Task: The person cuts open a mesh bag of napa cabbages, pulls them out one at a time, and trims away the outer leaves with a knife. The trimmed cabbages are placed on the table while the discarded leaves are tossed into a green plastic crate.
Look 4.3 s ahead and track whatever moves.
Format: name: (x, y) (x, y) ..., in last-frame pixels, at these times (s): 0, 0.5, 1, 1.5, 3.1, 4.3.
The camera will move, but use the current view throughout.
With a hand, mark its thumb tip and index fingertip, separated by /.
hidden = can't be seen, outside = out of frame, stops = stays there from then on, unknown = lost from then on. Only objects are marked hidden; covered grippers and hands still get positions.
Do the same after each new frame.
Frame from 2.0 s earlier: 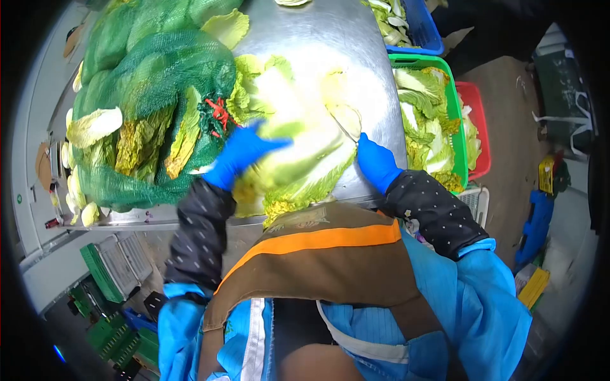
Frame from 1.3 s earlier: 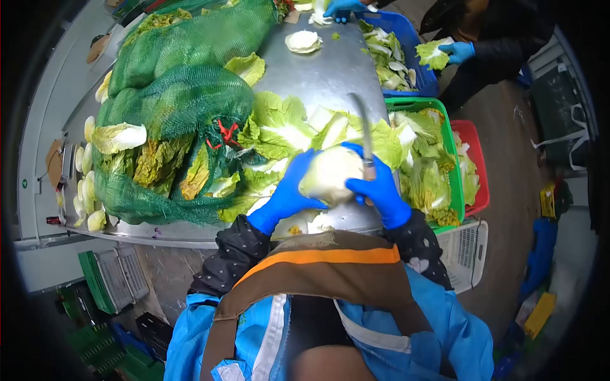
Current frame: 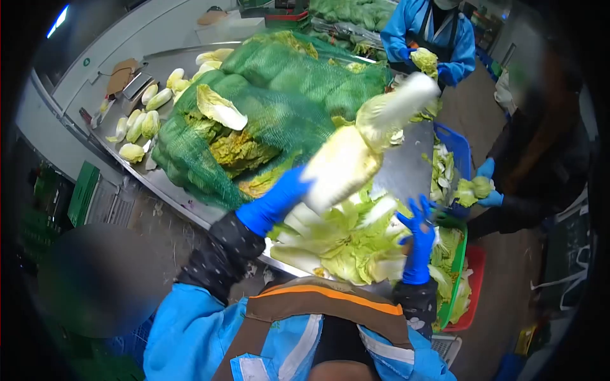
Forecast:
curved knife with wooden handle: hidden hidden (317, 170) (241, 145) (395, 217) (403, 252)
pale napa cabbage: (338, 170) (258, 179) (170, 90) (170, 90) hidden hidden
large napa cabbage: (238, 152) (238, 152) (238, 152) (220, 167) (354, 230) (366, 236)
green mesh bag with red tie: (238, 138) (238, 138) (238, 138) (238, 151) (250, 154) (250, 154)
left hand: (322, 176)/(329, 162) (222, 173)/(246, 176) (156, 104)/(163, 99) (176, 199)/(175, 198) (309, 232)/(319, 208) (376, 252)/(370, 222)
right hand: (410, 218)/(426, 198) (372, 182)/(380, 171) (310, 192)/(314, 187) (228, 162)/(224, 158) (392, 222)/(391, 204) (402, 255)/(403, 251)

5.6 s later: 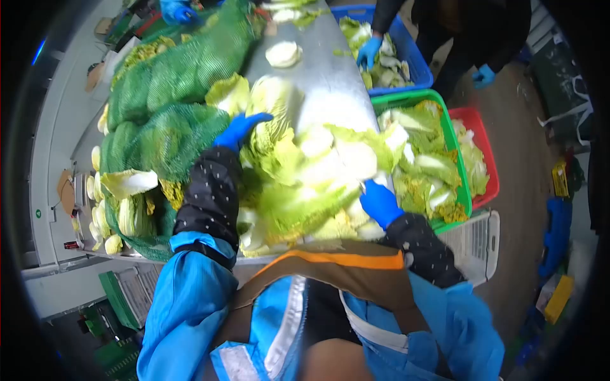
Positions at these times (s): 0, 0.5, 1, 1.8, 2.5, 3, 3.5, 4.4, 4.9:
curved knife with wooden handle: (363, 188) (415, 161) (428, 163) (313, 180) (279, 152) (277, 163) (276, 178) (309, 211) (311, 224)
large napa cabbage: (272, 110) (293, 167) (313, 197) (291, 224) (261, 214) (213, 200) (252, 206) (279, 156) (261, 175)
narrow pale cabbage leaf: hidden hidden hidden hidden hidden hidden (180, 131) (175, 160) (175, 160)
bunch of loose outer cabbage leaves: (329, 167) (383, 127) (400, 149) hidden hidden hidden hidden hidden hidden
left hand: (269, 133)/(262, 112) (282, 218)/(278, 172) (297, 236)/(286, 197) (286, 210)/(280, 187) (257, 209)/(235, 192) (199, 246)/(210, 208) (186, 159)/(184, 157) (217, 220)/(222, 201) (222, 165)/(211, 130)
right hand: (365, 192)/(366, 188) (408, 162)/(409, 158) (426, 177)/(426, 177) (297, 202)/(302, 183) (285, 174)/(292, 158) (277, 192)/(280, 152) (269, 205)/(262, 190) (308, 171)/(286, 167) (305, 196)/(289, 175)

